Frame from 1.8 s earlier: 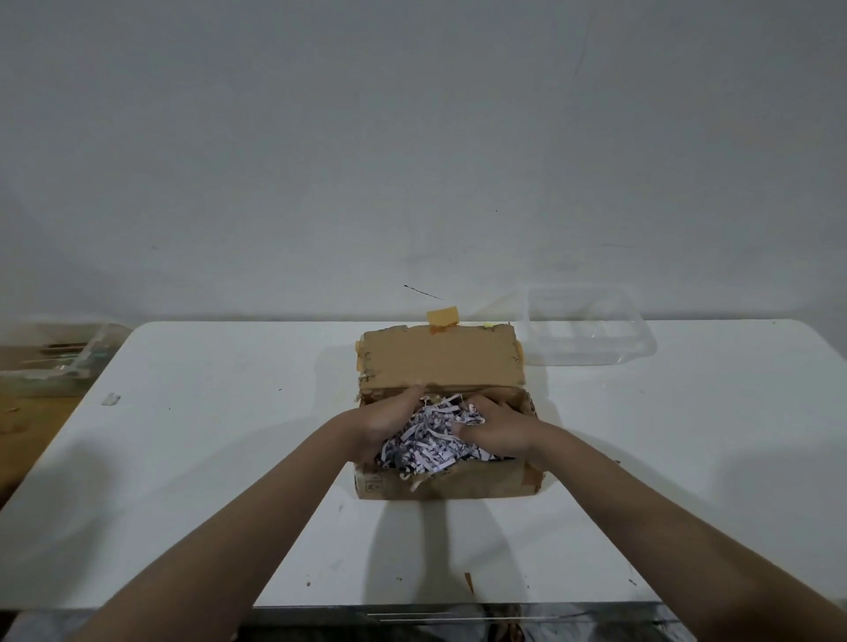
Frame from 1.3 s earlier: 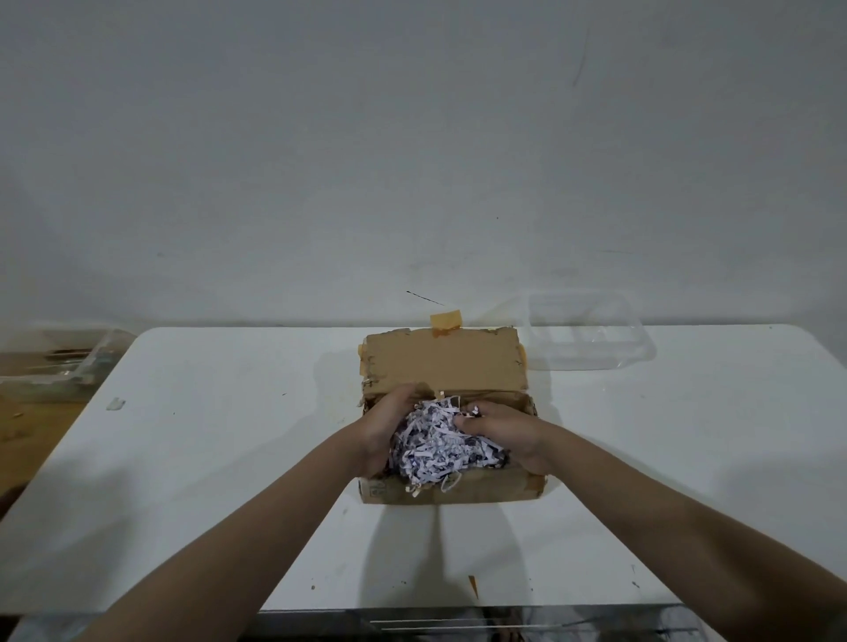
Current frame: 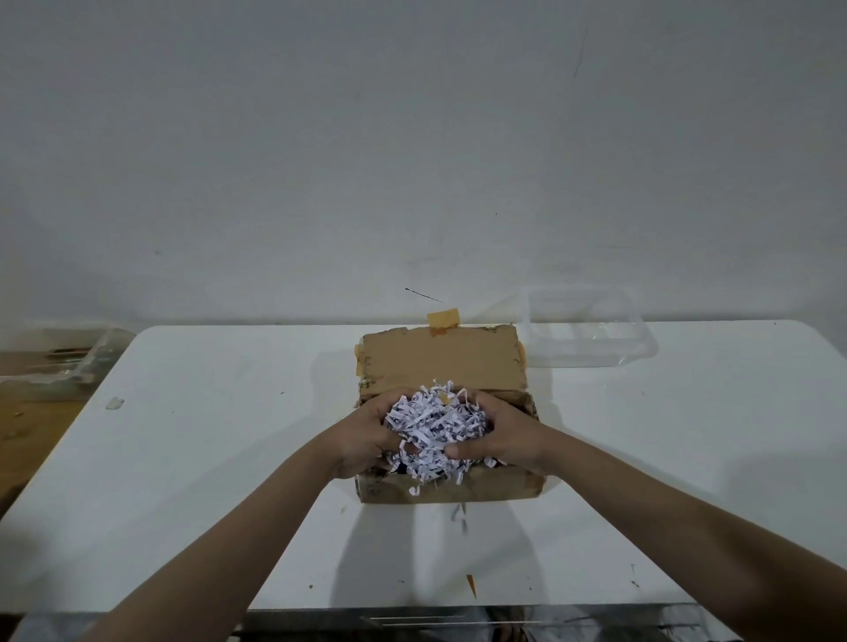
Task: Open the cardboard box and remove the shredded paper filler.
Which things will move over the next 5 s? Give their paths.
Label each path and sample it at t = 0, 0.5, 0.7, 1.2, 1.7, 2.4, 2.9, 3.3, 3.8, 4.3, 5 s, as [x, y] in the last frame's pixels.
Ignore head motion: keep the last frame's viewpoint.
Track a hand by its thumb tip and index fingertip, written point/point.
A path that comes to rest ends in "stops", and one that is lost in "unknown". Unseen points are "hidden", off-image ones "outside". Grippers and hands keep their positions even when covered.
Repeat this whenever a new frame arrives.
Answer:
brown cardboard box: [446, 421] [446, 421] [446, 421] [446, 421] [446, 421] [446, 421] [446, 421] [446, 421] [446, 421] [446, 421] [464, 400]
bunch of white shredded paper: [435, 433] [438, 439] [440, 440] [440, 440] [431, 419] [438, 367] [539, 329] [662, 395] [664, 412] [653, 415] [649, 414]
left hand: [419, 459]/[437, 406] [416, 461]/[441, 404] [419, 462]/[439, 404] [425, 457]/[449, 416] [405, 436]/[431, 390] [414, 373]/[440, 339] [519, 336]/[542, 309] [650, 409]/[662, 370] [688, 425]/[665, 366] [650, 423]/[655, 383] [431, 385]/[418, 368]
right hand: [442, 453]/[445, 399] [441, 454]/[440, 402] [439, 451]/[441, 401] [447, 456]/[443, 409] [442, 433]/[444, 388] [438, 372]/[447, 338] [556, 336]/[556, 308] [686, 408]/[682, 383] [676, 415]/[672, 361] [683, 410]/[669, 385] [506, 379]/[496, 353]

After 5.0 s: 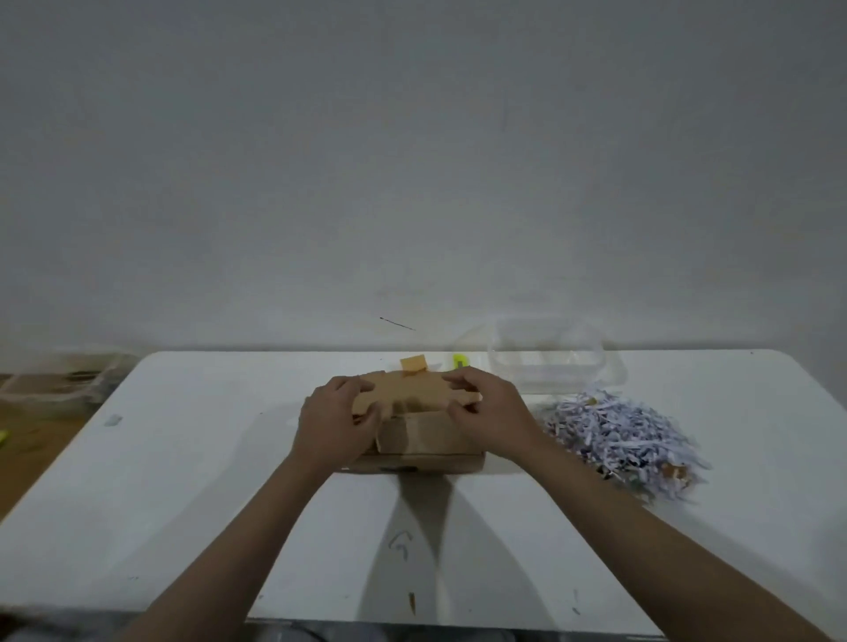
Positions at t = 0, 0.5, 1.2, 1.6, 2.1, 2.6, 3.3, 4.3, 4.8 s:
brown cardboard box: [414, 421] [399, 408] [398, 410] [399, 407] [403, 405] stops
left hand: [377, 405]/[372, 390] [364, 431]/[369, 416] [365, 449]/[355, 394] [366, 454]/[337, 384] [366, 446]/[323, 371] [368, 452]/[332, 382] [362, 441]/[329, 382] stops
right hand: [448, 401]/[442, 376] [423, 436]/[436, 425] [438, 414]/[436, 404] [419, 435]/[430, 429] [362, 418]/[348, 424] [408, 406]/[389, 416] [389, 424]/[381, 417] [433, 423]/[413, 424] [443, 433]/[414, 430]

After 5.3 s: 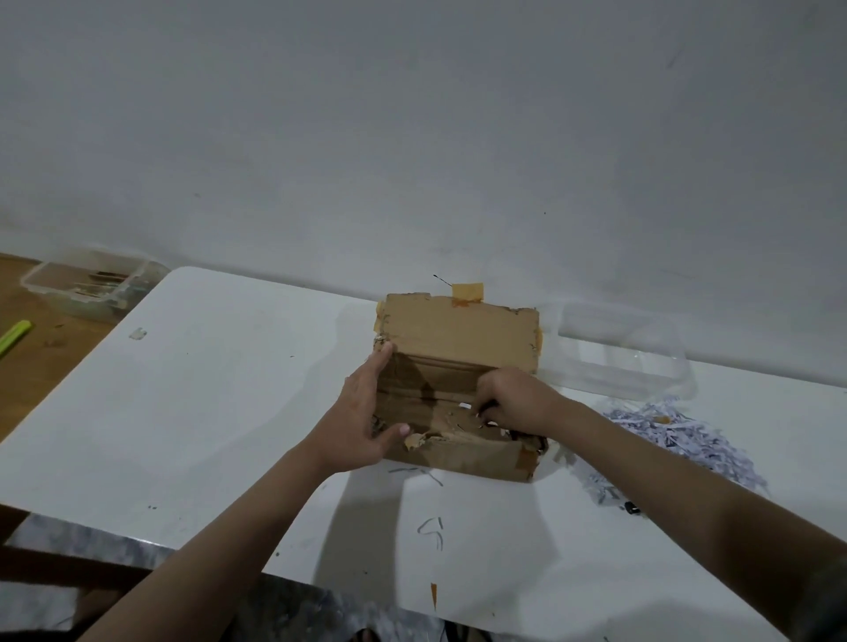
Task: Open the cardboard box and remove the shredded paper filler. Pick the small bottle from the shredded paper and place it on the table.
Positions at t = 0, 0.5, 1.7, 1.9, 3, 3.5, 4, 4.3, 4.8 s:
bunch of white shredded paper: [672, 451] [672, 451] [672, 451] [672, 451] [672, 451] [695, 471] [690, 473] [666, 467] [718, 474]
left hand: [413, 420]/[388, 343] [413, 425]/[390, 343] [412, 441]/[385, 353] [411, 443]/[385, 358] [456, 407]/[436, 358] [682, 470]/[697, 435] [652, 464]/[639, 439] [644, 467]/[646, 449] [706, 488]/[699, 441]
right hand: [484, 413]/[471, 411] [606, 389]/[597, 383] [549, 398]/[541, 384] [516, 417]/[506, 399] [572, 378]/[574, 367] [727, 470]/[711, 449] [742, 473]/[739, 450] [692, 466]/[684, 448] [767, 459]/[763, 450]

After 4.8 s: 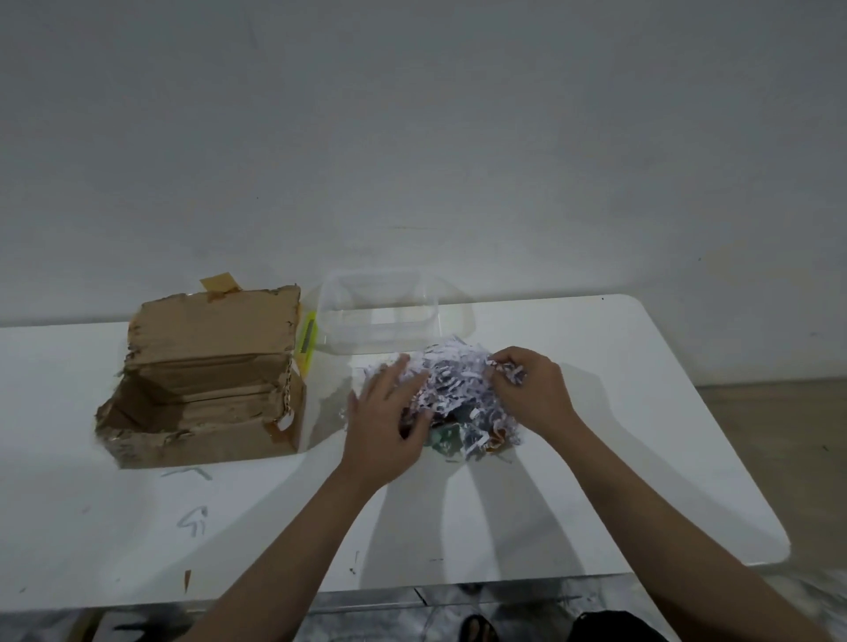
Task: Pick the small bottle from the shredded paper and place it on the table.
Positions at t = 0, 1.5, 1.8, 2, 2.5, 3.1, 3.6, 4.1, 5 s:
bunch of white shredded paper: [449, 394] [420, 402] [418, 404] [421, 404] [432, 409] stops
small green bottle with brown strip: hidden [437, 395] [443, 394] [444, 391] [450, 376] [441, 346] [462, 341] [464, 336] [533, 343]
left hand: [429, 409]/[429, 371] [404, 407]/[396, 398] [399, 416]/[394, 399] [398, 417]/[394, 401] [394, 418]/[396, 398] [391, 420]/[393, 403] stops
right hand: [489, 371]/[487, 364] [455, 384]/[451, 377] [447, 403]/[439, 388] [449, 400]/[439, 380] [446, 389]/[454, 366] [452, 354]/[466, 318] [474, 336]/[469, 348] [465, 350]/[476, 345] [530, 348]/[527, 350]

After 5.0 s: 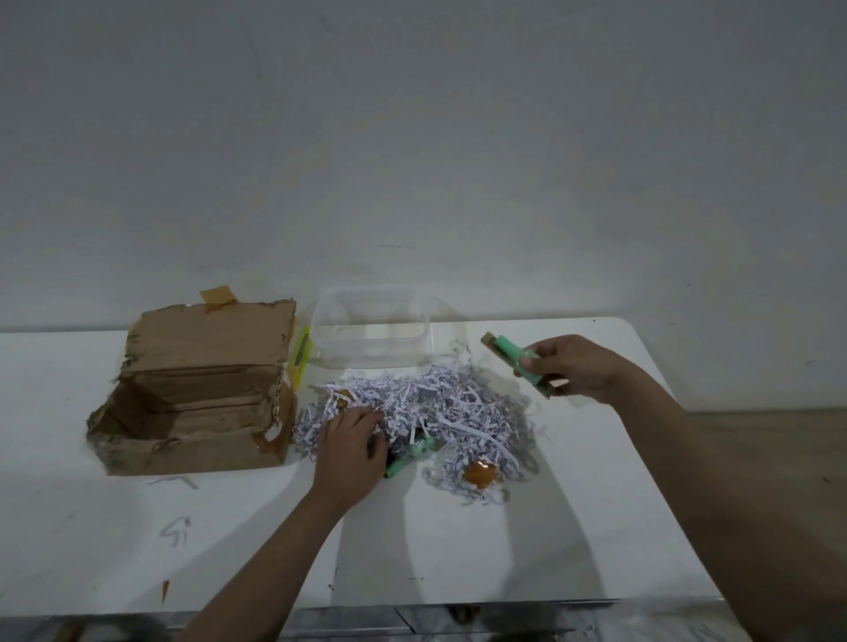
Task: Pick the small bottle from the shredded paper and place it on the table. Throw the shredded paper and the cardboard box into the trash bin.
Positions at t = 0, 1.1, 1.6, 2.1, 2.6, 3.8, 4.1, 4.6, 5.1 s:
bunch of white shredded paper: [423, 421] [416, 414] [411, 429] [432, 422] [429, 420] [412, 409] [416, 409] [615, 538] outside
small green bottle with brown strip: [519, 361] [544, 376] stops
small green bottle with black tube: [412, 453] [393, 465] [449, 378] [565, 347] [563, 362] stops
left hand: [379, 430]/[381, 422] [361, 429]/[378, 415] [375, 422]/[387, 407] [366, 428]/[379, 409] [376, 422]/[373, 407] [397, 400]/[407, 387] [400, 396]/[416, 382] [590, 509]/[621, 497] outside
right hand: [518, 367]/[515, 369] [391, 474]/[383, 453] [451, 374]/[448, 368] [557, 341]/[568, 345] [512, 363]/[508, 352] [420, 400]/[421, 377] [438, 395]/[435, 381] [654, 551]/[655, 524] outside

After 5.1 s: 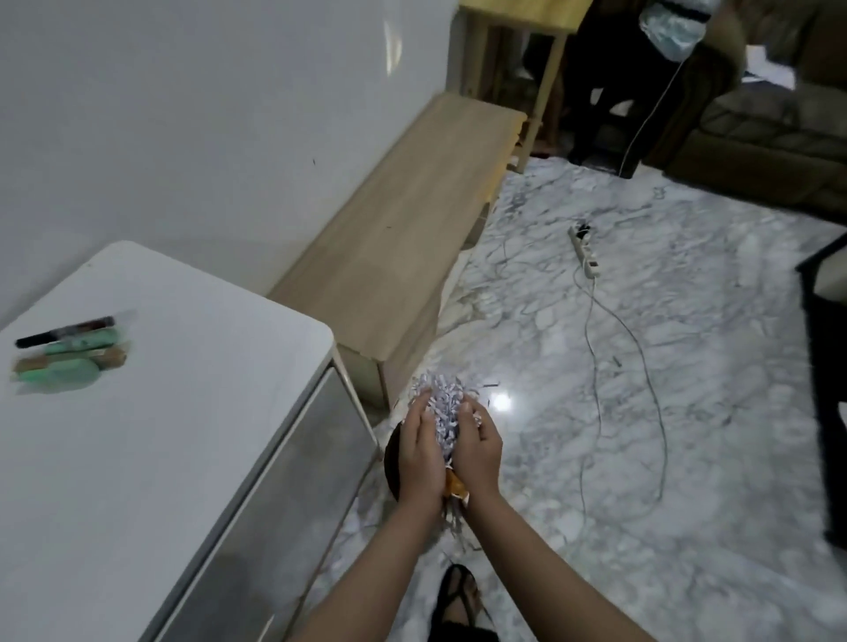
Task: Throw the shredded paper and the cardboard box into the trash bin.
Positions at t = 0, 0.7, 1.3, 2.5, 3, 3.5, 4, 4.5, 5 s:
bunch of white shredded paper: [445, 420] [439, 459] [444, 447] hidden hidden hidden hidden hidden hidden
left hand: [428, 409]/[436, 385] [434, 431]/[435, 439] [424, 413]/[433, 423] outside outside outside outside outside outside
right hand: [462, 405]/[459, 395] [455, 433]/[449, 442] [457, 418]/[452, 423] outside outside outside outside outside outside

